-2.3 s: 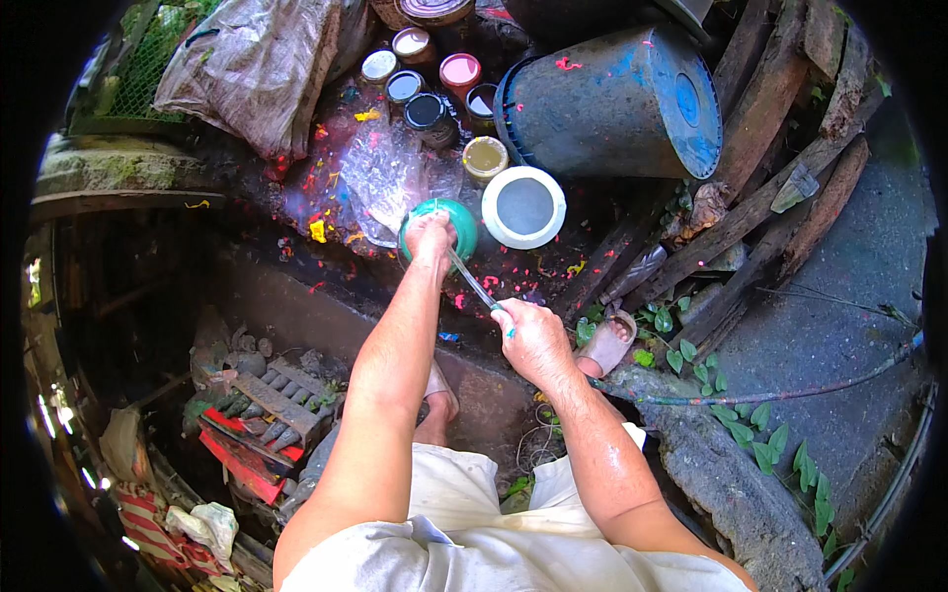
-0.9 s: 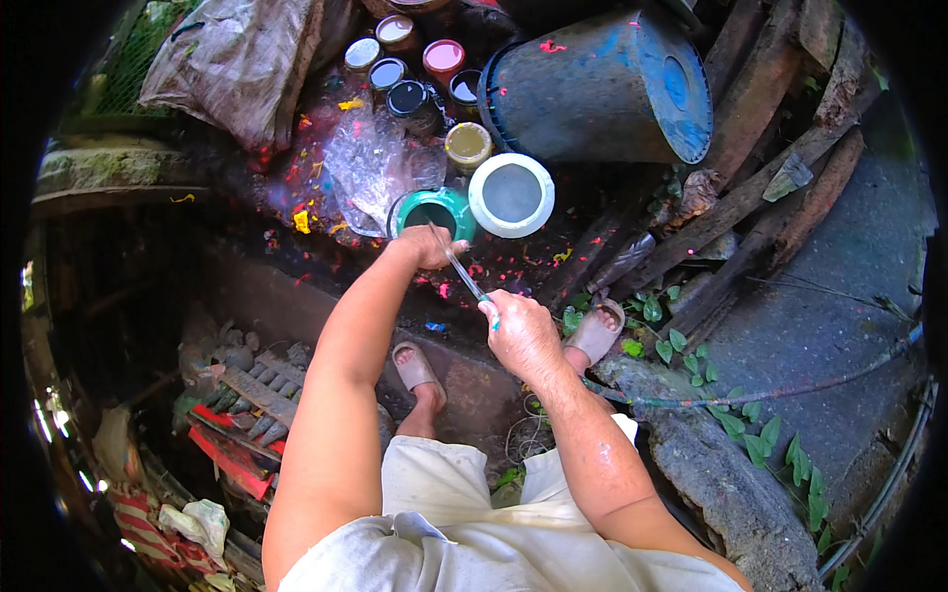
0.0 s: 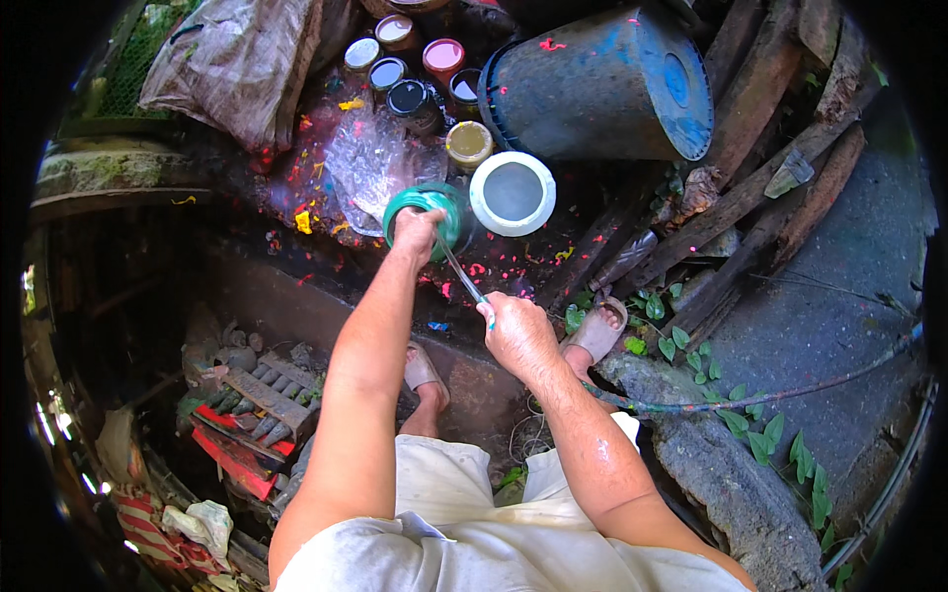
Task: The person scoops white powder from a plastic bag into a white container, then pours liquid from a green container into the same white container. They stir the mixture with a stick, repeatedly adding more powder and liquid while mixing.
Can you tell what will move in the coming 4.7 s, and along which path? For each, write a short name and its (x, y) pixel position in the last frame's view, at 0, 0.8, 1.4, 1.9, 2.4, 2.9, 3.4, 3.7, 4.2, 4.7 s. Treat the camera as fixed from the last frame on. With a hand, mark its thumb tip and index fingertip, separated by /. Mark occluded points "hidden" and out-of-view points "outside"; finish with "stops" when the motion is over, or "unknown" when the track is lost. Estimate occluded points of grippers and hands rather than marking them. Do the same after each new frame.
green plastic jar: (427, 215) (452, 221) (416, 212) (449, 214) (438, 220) (440, 221) (443, 213) (446, 288) (485, 272) (502, 241)
paint-stained water hose: (733, 404) (738, 400) (733, 394) (736, 396) (732, 398) (733, 398) (737, 396) (739, 404) (750, 406) (752, 403)
left hand: (451, 208)/(446, 205) (471, 253)/(455, 251) (435, 204)/(438, 204) (465, 238)/(458, 237) (455, 259)/(447, 252) (468, 238)/(458, 232) (445, 217)/(438, 204) (481, 229)/(471, 231) (493, 179)/(509, 193) (455, 169)/(482, 172)
right hand: (485, 306)/(496, 313) (484, 305)/(473, 285) (471, 305)/(464, 285) (470, 310)/(484, 307) (471, 306)/(486, 305) (469, 304)/(483, 307) (479, 299)/(491, 298) (521, 271)/(526, 256) (561, 263)/(556, 252) (545, 269)/(548, 240)

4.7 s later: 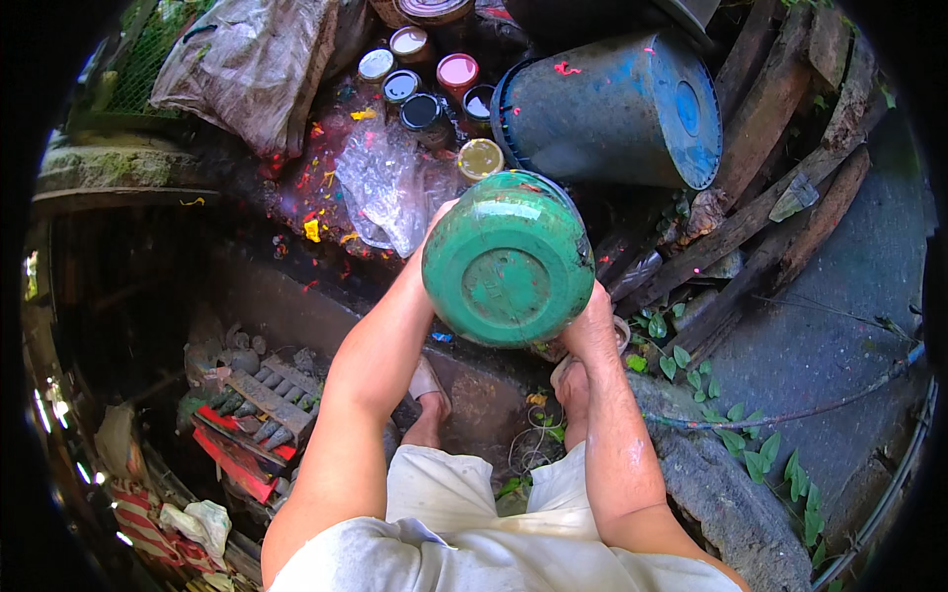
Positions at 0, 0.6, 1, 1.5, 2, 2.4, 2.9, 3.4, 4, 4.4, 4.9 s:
green plastic jar: (508, 262) (321, 189) (301, 180) stops
white plastic jar: (528, 214) (528, 214) (528, 214) (528, 214) (528, 214) (510, 224) (447, 232) (446, 235) (446, 234) (450, 230) (457, 224)
paint-stained water hose: (748, 423) (743, 427) (731, 425) (721, 425) (729, 433) (733, 435) (714, 436) (703, 435) (707, 436) (701, 432) (697, 431)
left hand: (462, 187)/(489, 191) (317, 192)/(310, 193) (304, 195)/(294, 195) (317, 204)/(291, 179) (506, 225)/(501, 196) (475, 215)/(498, 191) (435, 234)/(440, 224) (431, 218)/(431, 215) (453, 240)/(443, 238) (455, 259)/(449, 251) (454, 252)/(446, 246)
right hand: (550, 290)/(554, 262) (550, 286)/(542, 253) (555, 296)/(544, 266) (558, 295)/(551, 267) (563, 292)/(563, 280) (568, 300)/(571, 291) (535, 325)/(535, 321) (529, 332)/(530, 331) (517, 336)/(523, 326) (503, 336)/(513, 332) (505, 329)/(516, 325)

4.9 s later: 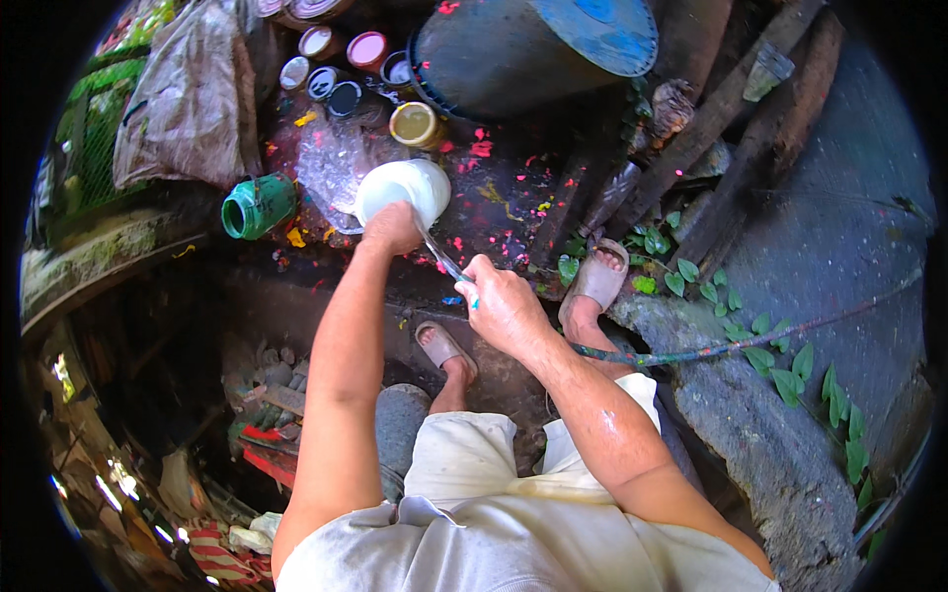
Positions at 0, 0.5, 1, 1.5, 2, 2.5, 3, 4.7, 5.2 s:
white plastic jar: (404, 194) (408, 194) (406, 204) (415, 199) (426, 191) (429, 190) (430, 188) (430, 192) (429, 182)
left hand: (412, 221)/(405, 218) (420, 195)/(403, 183) (400, 179)/(402, 187) (430, 219)/(412, 224) (434, 220)/(429, 214) (447, 175)/(439, 179) (421, 159)/(434, 168) (396, 161)/(399, 164) (443, 186)/(443, 178)
right hand: (462, 285)/(473, 278) (445, 289)/(464, 284) (454, 289)/(468, 279) (463, 274)/(481, 267) (468, 272)/(485, 265) (481, 263)/(497, 256) (488, 257)/(499, 249) (492, 261)/(508, 256) (491, 253)/(510, 250)

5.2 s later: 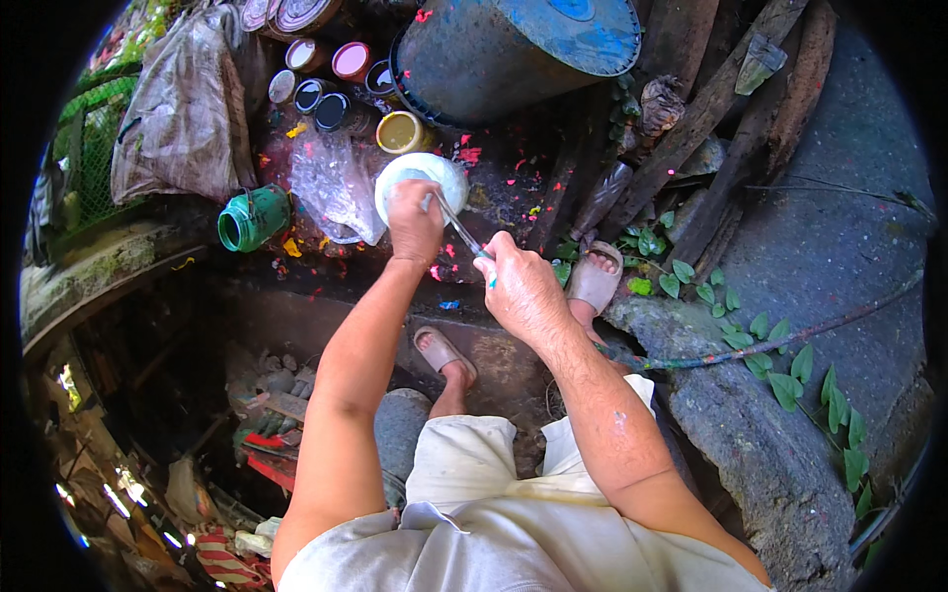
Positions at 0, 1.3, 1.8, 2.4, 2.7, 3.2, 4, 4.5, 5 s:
white plastic jar: (422, 188) (416, 187) (427, 203) (421, 202) (420, 200) (420, 196) (421, 206) (437, 204) (477, 279)
left hand: (436, 192)/(436, 185) (378, 166)/(399, 157) (448, 195)/(441, 210) (435, 179)/(432, 193) (442, 204)/(436, 202) (443, 203)/(439, 197) (443, 195)/(441, 198) (443, 237)/(439, 223) (489, 216)/(491, 208)
right hand: (481, 261)/(500, 257) (470, 267)/(482, 260) (470, 267)/(483, 259) (469, 269)/(488, 264) (475, 269)/(491, 263) (474, 275)/(492, 270) (475, 278)/(492, 270) (468, 286)/(485, 278) (491, 274)/(507, 266)

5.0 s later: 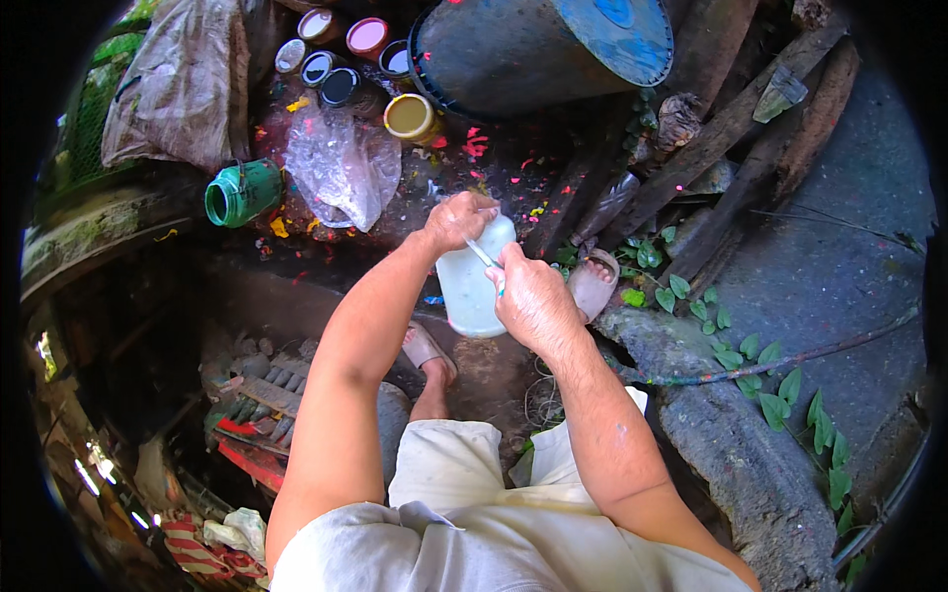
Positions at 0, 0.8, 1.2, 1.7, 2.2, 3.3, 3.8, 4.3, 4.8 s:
white plastic jar: (474, 277) (478, 276) (475, 263) (476, 165) stops
paint-stained water hose: (718, 376) (742, 367) (742, 360) (736, 360) (729, 366) (677, 318) (653, 316) (723, 384) (758, 535)
clear plastic bag: (342, 166) (342, 166) (342, 166) (342, 166) (342, 166) (339, 165) (316, 170) (247, 203) (152, 290)
left hand: (492, 213)/(493, 205) (479, 181)/(493, 189) (434, 175)/(449, 179) (478, 205)/(479, 202) (403, 206)/(373, 179) (392, 216)/(381, 212) (350, 216)/(341, 222) (295, 176)/(276, 183) (212, 135)/(212, 140)
right hand: (494, 273)/(511, 267) (537, 230)/(552, 228) (538, 215)/(543, 221) (519, 227)/(522, 231) (519, 236)/(521, 232) (462, 326)/(448, 299) (416, 338)/(394, 300) (319, 305)/(327, 276) (205, 250)/(207, 194)

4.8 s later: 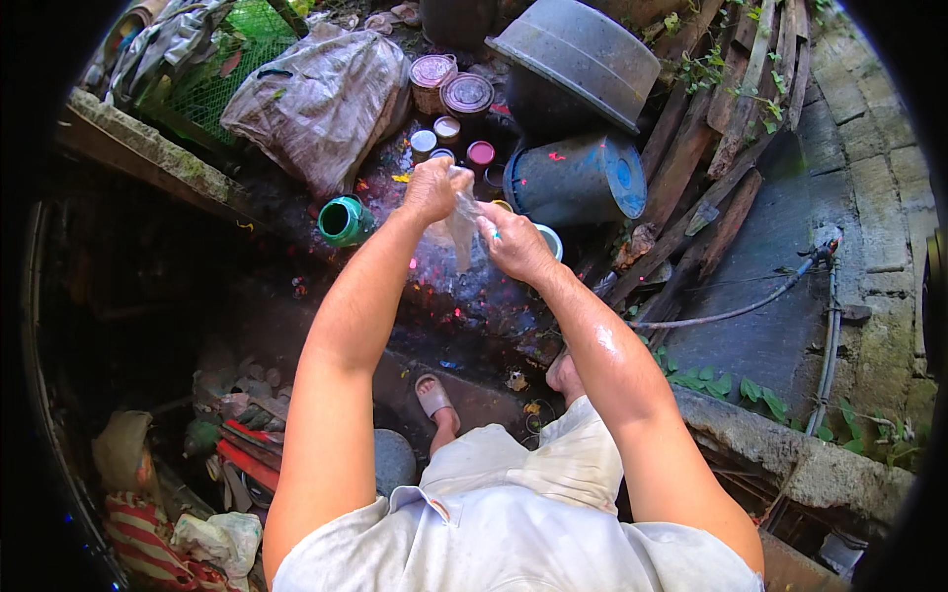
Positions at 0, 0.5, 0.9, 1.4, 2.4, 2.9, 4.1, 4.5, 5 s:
paint-stained water hose: (704, 320) (701, 324) (709, 325) (708, 332) (722, 341) (726, 341) (753, 337) (798, 311) (711, 355)
clear plastic bag: (461, 219) (470, 231) (447, 248) (477, 231) (459, 239) (447, 213) (454, 232) (476, 226) (486, 207)
left hand: (465, 173)/(451, 174) (481, 184)/(474, 175) (463, 208)/(459, 201) (476, 202)/(484, 192) (467, 202)/(470, 177) (454, 155)/(455, 154) (502, 182)/(507, 169) (445, 180)/(437, 176) (444, 154)/(438, 163)
right hand: (478, 223)/(479, 200) (488, 212)/(493, 206) (485, 203)/(489, 198) (495, 245)/(501, 221) (493, 202)/(495, 203) (483, 203)/(477, 181) (493, 188)/(505, 144) (513, 169)/(526, 177) (557, 138)/(569, 155)

